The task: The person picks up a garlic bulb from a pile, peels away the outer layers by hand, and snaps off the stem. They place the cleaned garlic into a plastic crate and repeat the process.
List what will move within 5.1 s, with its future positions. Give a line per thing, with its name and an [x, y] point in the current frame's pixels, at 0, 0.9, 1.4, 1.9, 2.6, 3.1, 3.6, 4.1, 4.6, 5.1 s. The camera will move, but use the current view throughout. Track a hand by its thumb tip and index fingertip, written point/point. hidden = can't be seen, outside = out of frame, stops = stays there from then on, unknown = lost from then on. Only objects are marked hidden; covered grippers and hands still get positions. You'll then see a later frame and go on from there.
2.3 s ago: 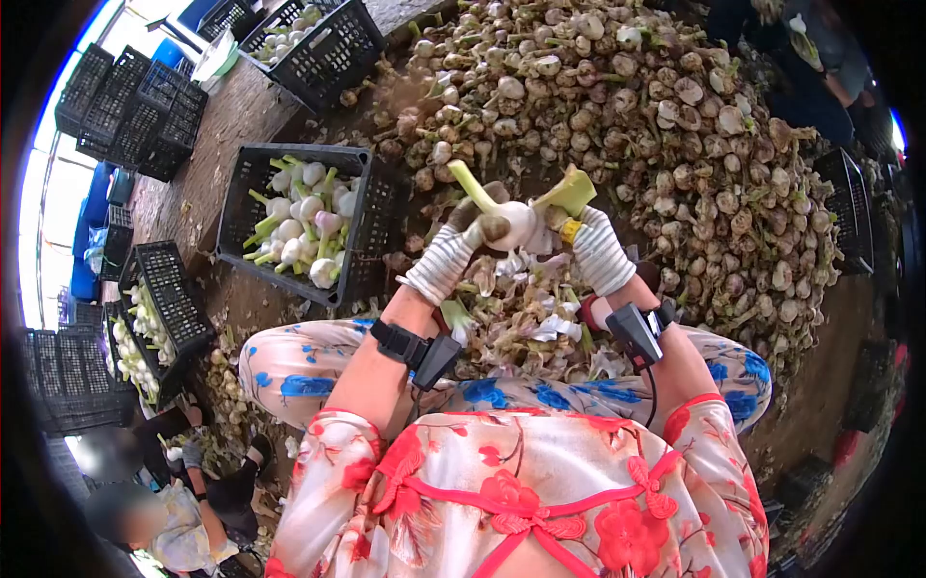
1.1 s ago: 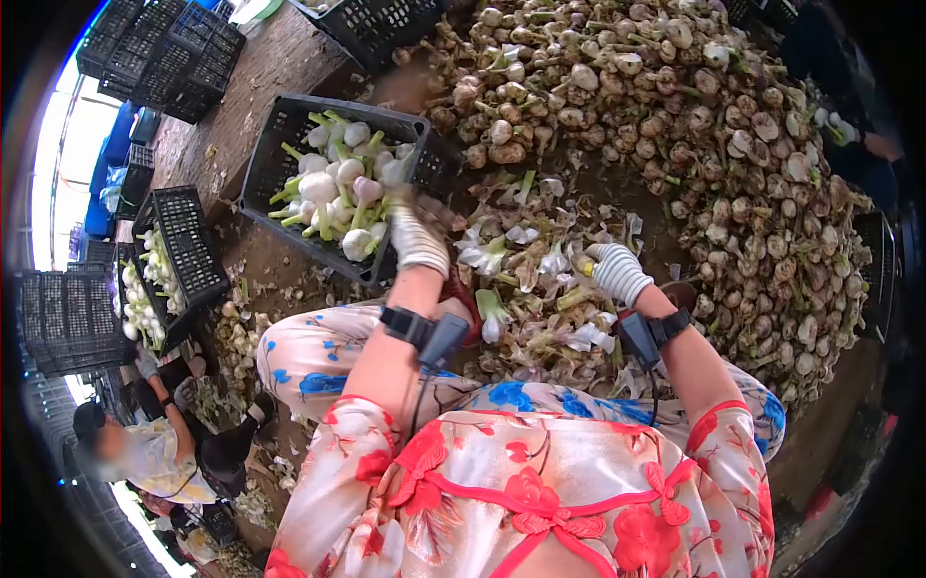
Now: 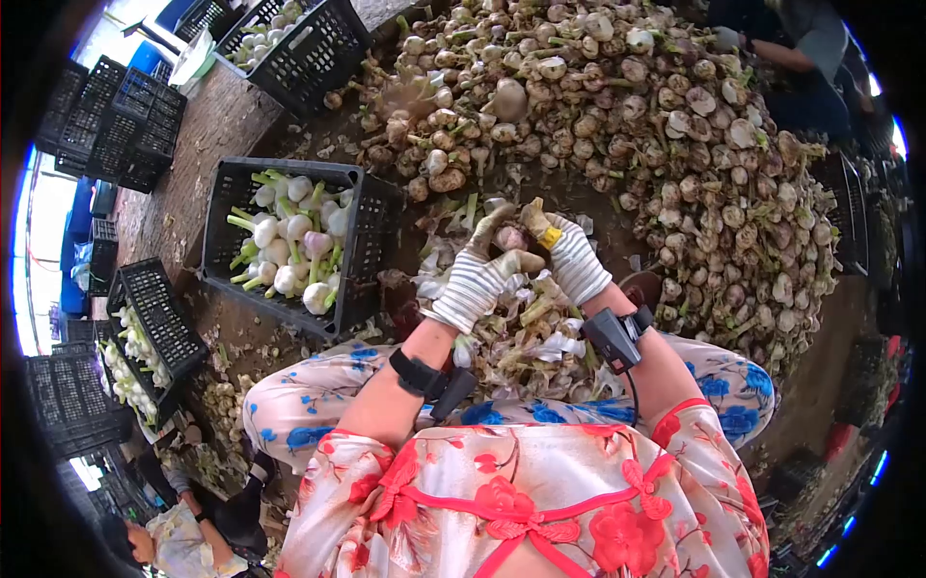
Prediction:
small purplish garlic bulb: [509, 238] [531, 277] [530, 273] [518, 264] [518, 272] [512, 263] [489, 257] [496, 254] [509, 264] [503, 256]
left hand: [523, 254]/[514, 213] [519, 269]/[537, 262] [519, 263]/[511, 235] [510, 267]/[527, 245] [517, 276]/[516, 244] [497, 275]/[507, 236] [489, 246]/[500, 238] [483, 249]/[497, 241] [494, 250]/[503, 245] [502, 253]/[505, 240]
right hand: [534, 210]/[520, 217] [550, 264]/[544, 251] [557, 263]/[549, 249] [583, 243]/[565, 217] [540, 264]/[543, 248] [552, 261]/[546, 255] [515, 302]/[504, 281] [521, 251]/[525, 237] [535, 243]/[524, 252] [531, 247]/[523, 242]

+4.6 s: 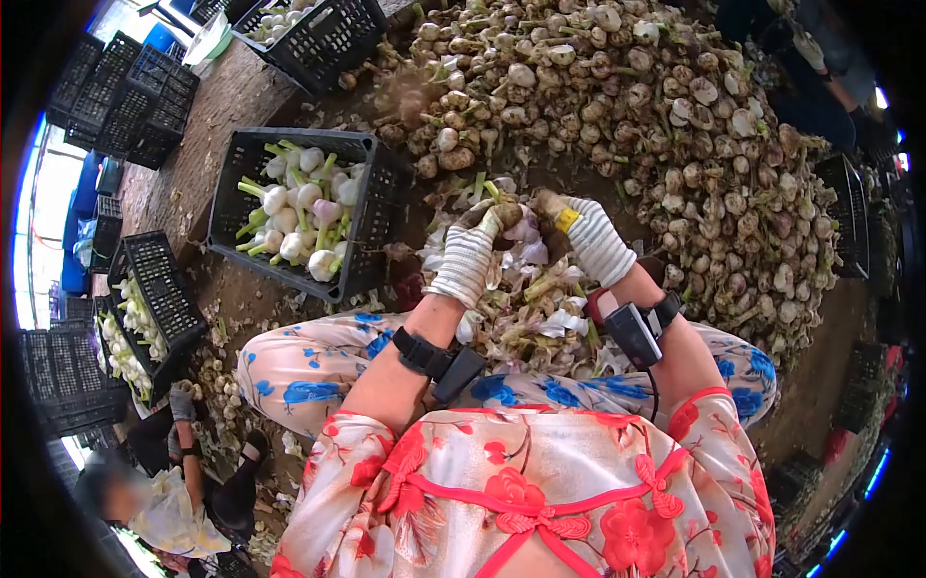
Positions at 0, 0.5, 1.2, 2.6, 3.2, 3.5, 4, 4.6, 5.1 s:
small purplish garlic bulb: [518, 221] [512, 215] [500, 209] [523, 231] [564, 216] [501, 150] hidden hidden hidden
large white garlic bulb: hidden hidden hidden hidden hidden hidden hidden [601, 126] [503, 174]
left hand: [503, 208]/[512, 205] [511, 209]/[514, 199] [492, 193]/[501, 187] [501, 211]/[503, 204] [508, 235]/[489, 231] [493, 274]/[485, 239] [504, 247]/[490, 248] [530, 220]/[518, 209] [511, 186]/[502, 164]
right hand: [543, 198]/[533, 210] [539, 206]/[531, 204] [542, 236]/[546, 226] [510, 254]/[521, 205] [572, 199]/[561, 198] [506, 128]/[497, 132] [569, 170]/[568, 194] [594, 123]/[605, 113] [536, 149]/[524, 165]

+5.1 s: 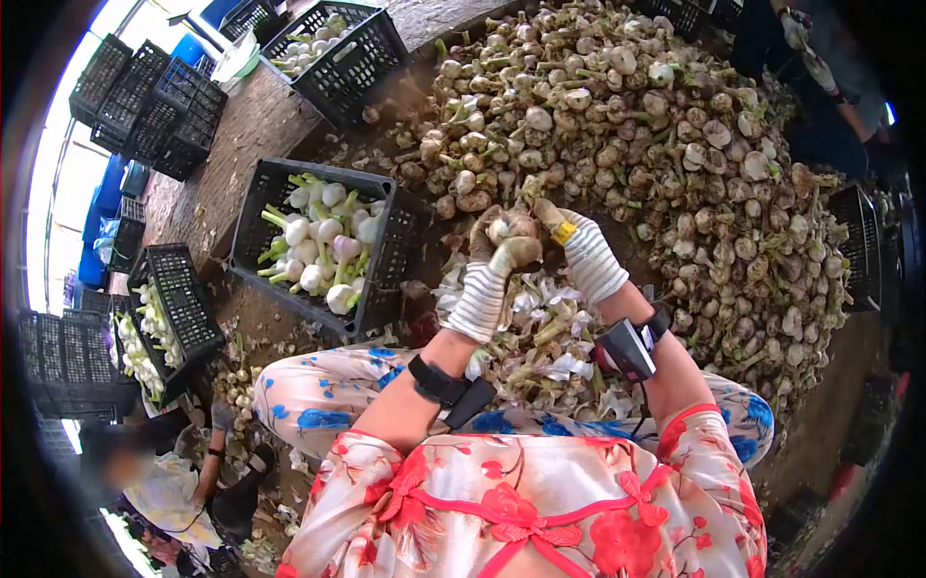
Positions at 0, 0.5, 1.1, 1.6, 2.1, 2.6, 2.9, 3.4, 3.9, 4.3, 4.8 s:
large white garlic bulb: [511, 231] [512, 259] [518, 247] [516, 254] [520, 261] [505, 237] [513, 268] [519, 256] [508, 275] [464, 234] [485, 256]
left hand: [517, 244]/[511, 221] [473, 247]/[521, 253] [497, 254]/[526, 249] [531, 289]/[514, 241] [491, 259]/[526, 256] [516, 274]/[497, 229] [496, 289]/[518, 260] [533, 287]/[524, 245] [505, 277]/[508, 259] [422, 227]/[456, 225] [445, 227]/[475, 225]
right hand: [544, 208]/[532, 222] [533, 248]/[526, 256] [543, 253]/[534, 252] [557, 251]/[543, 251] [551, 262]/[547, 247] [560, 266]/[545, 249] [565, 275]/[549, 255] [550, 271]/[551, 253] [553, 274]/[546, 263] [598, 272]/[585, 268] [528, 276]/[525, 276]

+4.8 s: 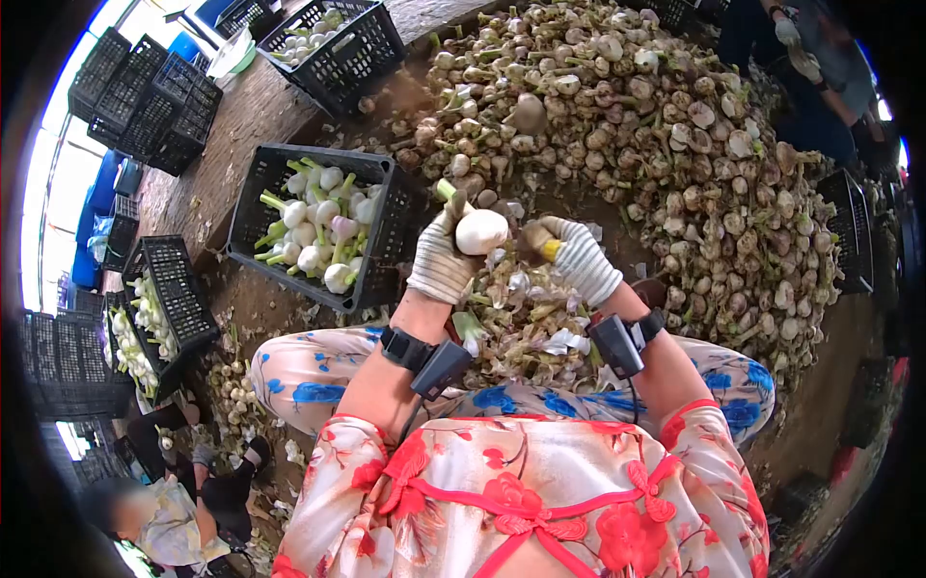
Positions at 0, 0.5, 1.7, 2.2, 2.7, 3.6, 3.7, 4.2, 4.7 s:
large white garlic bulb: [480, 231] [487, 245] [466, 226] [389, 230] [323, 236] stops
small white garlic bulb: hidden hidden hidden hidden [667, 131] [515, 236] [516, 241] [521, 243] [513, 240]
left hand: [444, 192]/[473, 191] [467, 200]/[483, 197] [428, 188]/[449, 191] [344, 205]/[371, 202] [509, 220]/[514, 219] [497, 228]/[525, 222] [502, 226]/[526, 219] [504, 229]/[529, 219] [479, 198]/[528, 209]
right hand: [525, 236]/[521, 240] [511, 233]/[513, 240] [527, 257]/[535, 258] [611, 200]/[620, 203] [664, 133]/[675, 123] [533, 211]/[523, 214] [532, 214]/[522, 216] [549, 238]/[537, 226] [541, 240]/[531, 223]

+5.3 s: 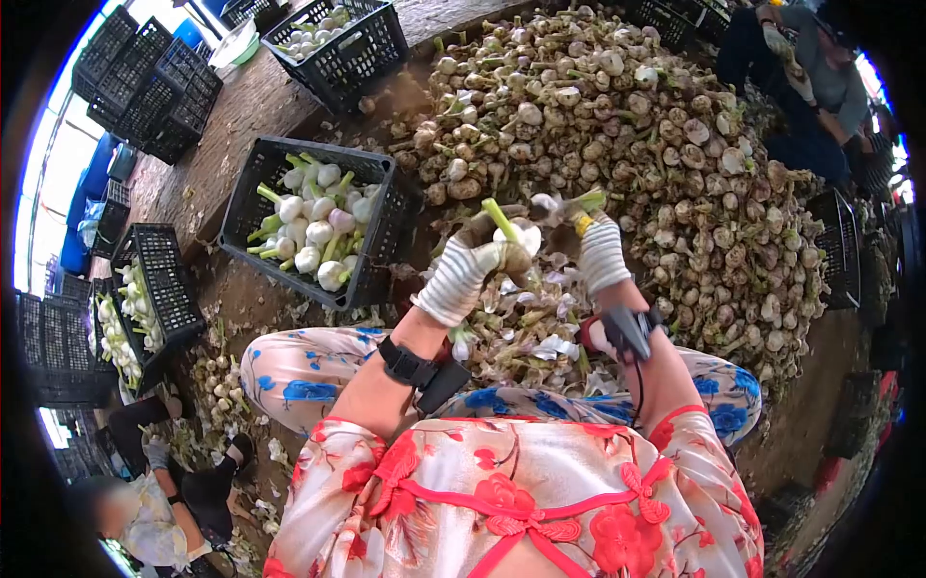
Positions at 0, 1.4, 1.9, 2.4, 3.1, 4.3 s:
small white garlic bulb: [518, 238] [484, 223] [481, 222] [537, 256] hidden hidden
left hand: [518, 253]/[523, 227] [461, 209]/[473, 202] [465, 210]/[471, 208] [440, 220]/[442, 218] [485, 246]/[487, 240] [523, 327]/[513, 310]
right hand: [572, 207]/[566, 202] [541, 258]/[539, 248] [516, 254]/[532, 237] [532, 233]/[528, 238] [636, 199]/[642, 196] [520, 352]/[522, 344]

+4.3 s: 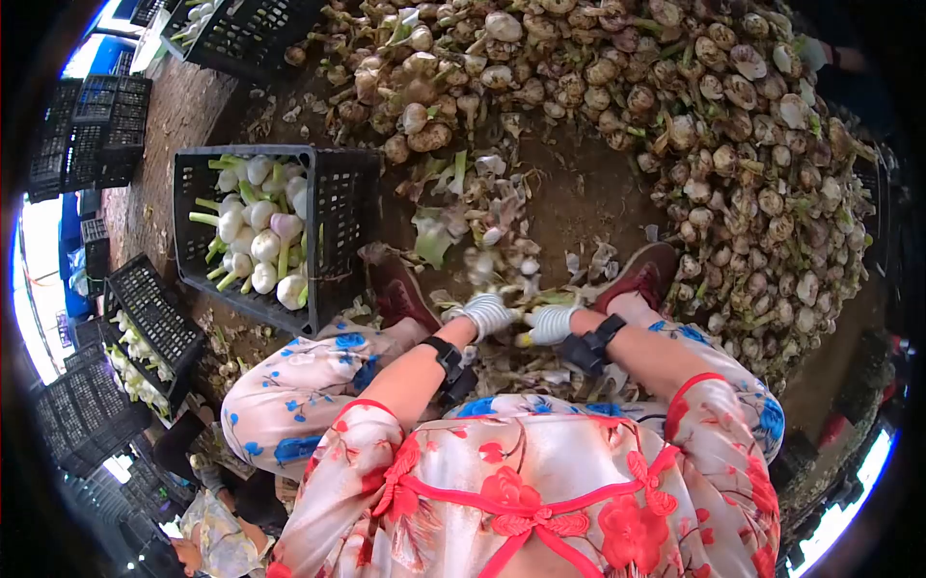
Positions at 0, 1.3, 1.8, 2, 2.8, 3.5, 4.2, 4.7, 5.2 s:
heap of garlic peels: [509, 296] [544, 331] [579, 290] [608, 321] [680, 407] [634, 448] [634, 448] [621, 455] [626, 439]
left hand: [523, 311]/[510, 284] [573, 314]/[584, 295] [378, 318]/[385, 315] [401, 293]/[408, 292] [506, 261]/[511, 268] [496, 279]/[500, 287] [505, 268]/[509, 275] [519, 257]/[525, 265] [457, 258]/[459, 256]
right hand: [520, 343]/[524, 322] [690, 402]/[687, 400] [529, 340]/[524, 330] [589, 359]/[587, 349] [661, 382]/[671, 365] [731, 422]/[730, 421] [723, 416]/[735, 407] [642, 451]/[639, 436] [607, 395]/[604, 381]

